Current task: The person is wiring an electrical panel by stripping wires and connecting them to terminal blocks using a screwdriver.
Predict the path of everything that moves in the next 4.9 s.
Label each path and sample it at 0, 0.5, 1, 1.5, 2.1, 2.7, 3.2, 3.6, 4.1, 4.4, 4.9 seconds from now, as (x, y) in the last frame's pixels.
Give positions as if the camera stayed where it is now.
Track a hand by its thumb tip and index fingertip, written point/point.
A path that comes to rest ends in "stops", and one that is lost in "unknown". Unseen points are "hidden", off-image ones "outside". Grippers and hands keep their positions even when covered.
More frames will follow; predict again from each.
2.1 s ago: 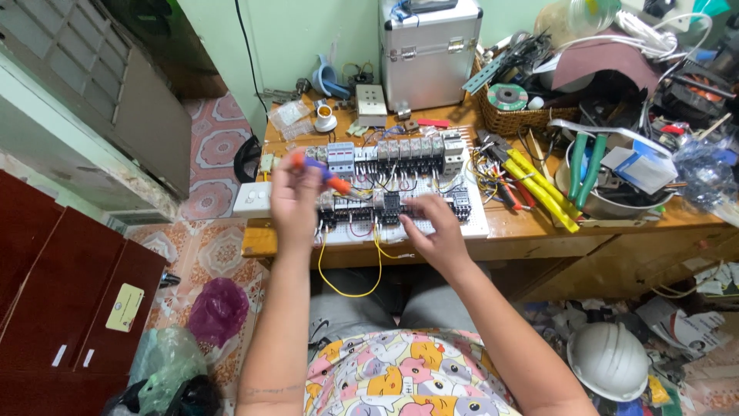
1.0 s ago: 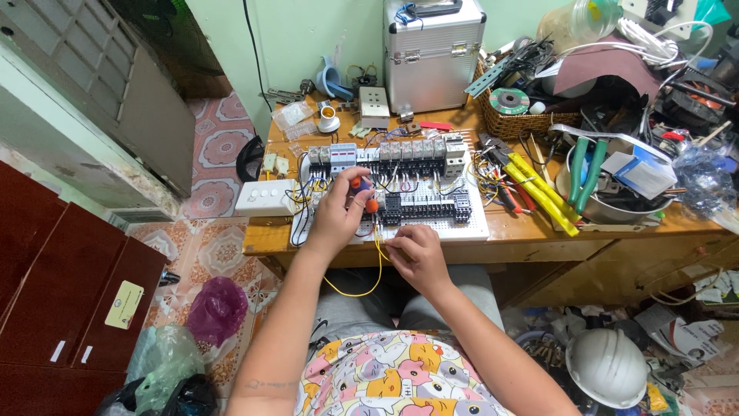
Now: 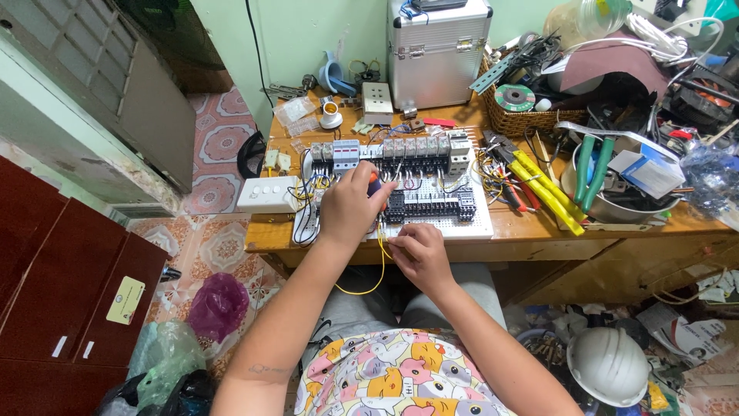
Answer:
orange and blue screwdriver handle: (375, 186) (375, 189) (369, 176) (386, 254) (389, 255) (391, 262) (393, 267) (376, 271) (396, 296) (398, 299) (391, 298)
metal screwdriver shaft: hidden hidden hidden (414, 236) (418, 233) (419, 244) (412, 256) (403, 257) (406, 269) (408, 276) (411, 287)
left hand: (394, 186)/(376, 177) (385, 193)/(381, 184) (383, 168)/(370, 166) (400, 253)/(389, 242) (409, 245)/(412, 239) (415, 253)/(423, 249) (408, 263)/(410, 262) (393, 264)/(393, 257) (412, 291)/(405, 289) (411, 301)/(407, 291) (408, 300)/(408, 281)
right hand: (390, 246)/(390, 242) (391, 246)/(391, 242) (392, 249)/(390, 241) (419, 227)/(411, 218) (417, 238)/(406, 238) (420, 247)/(404, 240) (469, 215)/(453, 204) (420, 256)/(408, 249) (421, 292)/(386, 268) (416, 291)/(388, 265) (413, 284)/(417, 285)

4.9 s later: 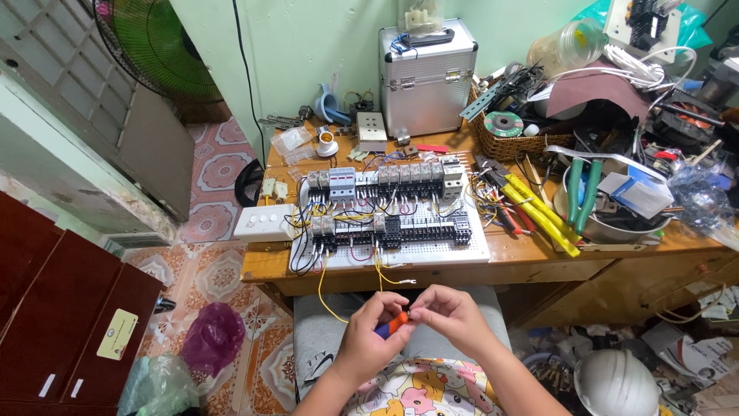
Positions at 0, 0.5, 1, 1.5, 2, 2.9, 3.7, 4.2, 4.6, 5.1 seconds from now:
orange and blue screwdriver handle: (389, 327) (356, 247) (354, 237) (357, 236) (351, 243) (296, 230) (336, 257) (359, 270) (368, 282) (346, 246)
metal screwdriver shaft: (410, 314) (392, 255) (387, 251) (391, 251) (384, 255) (388, 247) (391, 266) (400, 274) (404, 279) (382, 250)
left hand: (407, 329)/(406, 308) (366, 245)/(355, 224) (361, 232)/(349, 221) (361, 231)/(349, 218) (358, 236)/(345, 224) (290, 218)/(278, 210) (343, 247)/(329, 243) (362, 263)/(349, 250) (373, 272)/(359, 276) (357, 252)/(351, 237)
right hand: (412, 312)/(415, 312) (396, 259)/(394, 258) (390, 258)/(386, 255) (394, 256)/(391, 254) (385, 260)/(382, 256) (418, 262)/(404, 252) (422, 271)/(408, 266) (408, 282)/(402, 266) (410, 277)/(407, 273) (384, 254)/(384, 248)

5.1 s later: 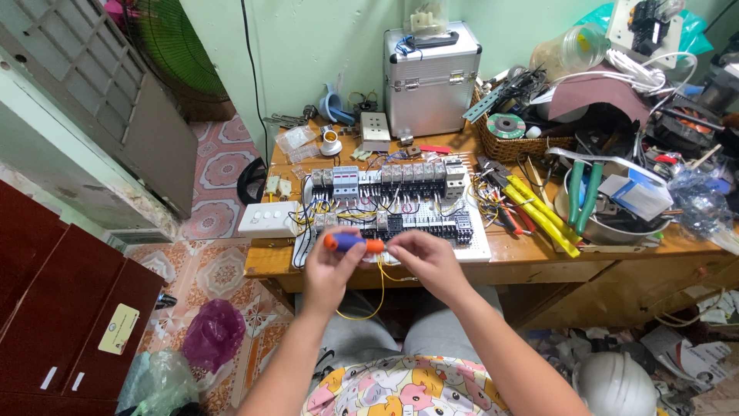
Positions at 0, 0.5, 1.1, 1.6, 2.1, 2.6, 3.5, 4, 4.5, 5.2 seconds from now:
orange and blue screwdriver handle: (352, 243) (370, 217) (384, 222) (388, 220) (386, 216) (383, 213) (375, 206) (382, 303) (392, 328) (393, 332)
metal screwdriver shaft: (387, 247) hidden hidden hidden hidden hidden hidden (412, 281) (410, 311) (414, 317)
left hand: (362, 249)/(357, 233) (374, 221)/(374, 193) (388, 217)/(399, 198) (393, 219)/(398, 204) (396, 213)/(383, 205) (406, 210)/(393, 195) (388, 207)/(386, 184) (398, 306)/(403, 276) (411, 321)/(412, 317) (414, 327)/(412, 317)
right hand: (389, 251)/(389, 245) (385, 238)/(383, 231) (394, 232)/(393, 226) (394, 231)/(393, 226) (392, 231)/(393, 225) (381, 230)/(390, 230) (381, 240)/(385, 218) (411, 295)/(409, 285) (419, 311)/(415, 306) (421, 313)/(417, 313)

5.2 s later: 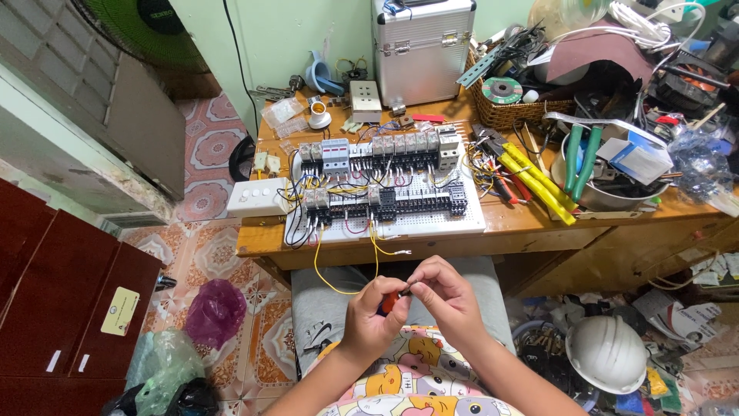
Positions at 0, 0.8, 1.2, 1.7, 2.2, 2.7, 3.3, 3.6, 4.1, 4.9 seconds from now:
orange and blue screwdriver handle: (386, 305) (398, 310) (402, 317) (408, 327) (406, 325) (396, 324) (383, 323) (387, 325) (396, 325) (387, 323)
metal screwdriver shaft: (406, 290) (411, 291) (407, 294) (430, 287) (424, 279) (397, 306) (403, 314) hidden hidden (545, 244)
left hand: (407, 300)/(405, 290) (407, 302)/(416, 303) (405, 304)/(413, 303) (420, 302)/(419, 313) (416, 296)/(423, 303) (398, 306)/(403, 304) (402, 322)/(398, 311) (403, 321)/(394, 318) (418, 321)/(410, 319) (404, 321)/(403, 315)
right hand: (414, 286)/(409, 286) (420, 284)/(416, 287) (416, 290)/(407, 292) (429, 289)/(417, 297) (424, 280)/(411, 286) (458, 267)/(438, 255) (441, 315)/(414, 304) (433, 314)/(396, 305) (453, 318)/(409, 309) (537, 247)/(531, 246)

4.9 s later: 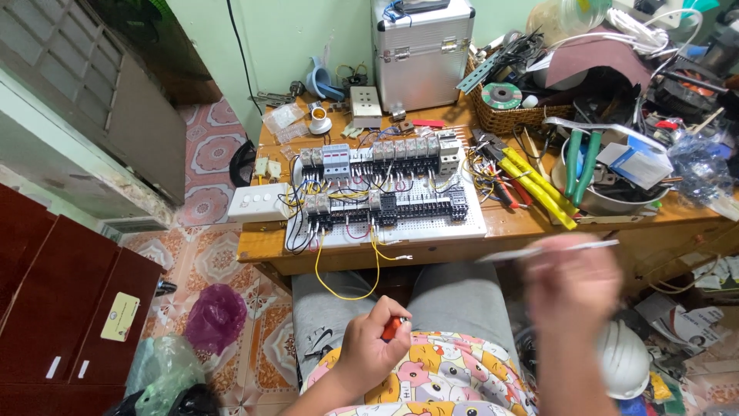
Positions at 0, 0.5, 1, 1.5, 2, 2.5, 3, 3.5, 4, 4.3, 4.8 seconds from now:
orange and blue screwdriver handle: (389, 330) (382, 329) (387, 330) (394, 330) (402, 337) (398, 331) (396, 318) (368, 290) (367, 273) (362, 200) (364, 199)
metal screwdriver shaft: (547, 250) (481, 281) (417, 312) (420, 316) (418, 319) (416, 322) (431, 294) (416, 289) (403, 275) hidden hidden
left hand: (406, 328)/(405, 322) (405, 330)/(401, 311) (406, 336)/(400, 315) (415, 334)/(410, 316) (409, 344)/(412, 335) (422, 334)/(414, 328) (404, 329)/(403, 306) (371, 294)/(363, 283) (367, 274)/(361, 258) (368, 202)/(361, 177) (363, 194)/(370, 172)
right hand: (539, 253)/(533, 252) (448, 298)/(423, 274) (451, 307)/(432, 304) (433, 315)/(432, 318) (418, 328)/(408, 312) (420, 318)/(419, 317) (440, 291)/(437, 289) (428, 289)/(426, 289) (408, 279)/(404, 272) (379, 222)/(376, 215) (378, 220)/(376, 213)

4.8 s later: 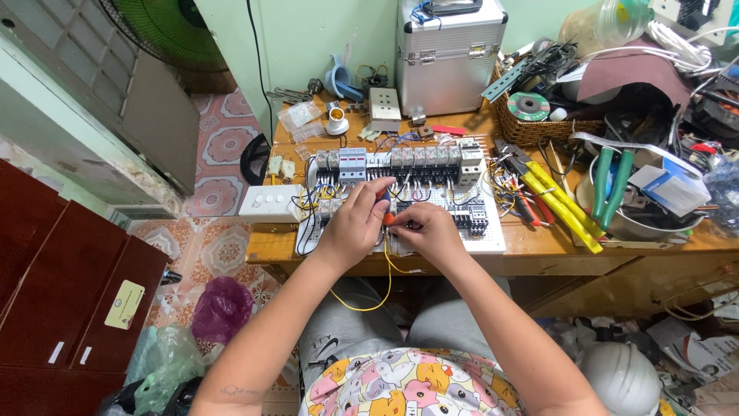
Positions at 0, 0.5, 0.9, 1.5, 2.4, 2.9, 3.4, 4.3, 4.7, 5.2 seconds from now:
orange and blue screwdriver handle: (383, 207) (391, 208) (394, 204) hidden hidden hidden (387, 211) (396, 195) (400, 187) (385, 263)
left hand: (383, 201)/(391, 179) (393, 205)/(399, 186) (400, 204)/(398, 188) (407, 194)/(389, 191) (412, 203)/(404, 197) (408, 195)/(387, 189) (400, 214)/(399, 184) (410, 199)/(393, 203) (422, 186)/(405, 187) (407, 269)/(409, 243)
right hand: (395, 228)/(393, 220) (397, 227)/(395, 220) (401, 225)/(398, 217) (397, 229)/(398, 220) (387, 221)/(399, 227) (387, 224)/(396, 226) (387, 225)/(398, 229) (389, 233)/(399, 224) (392, 218)/(398, 217) (406, 257)/(406, 249)

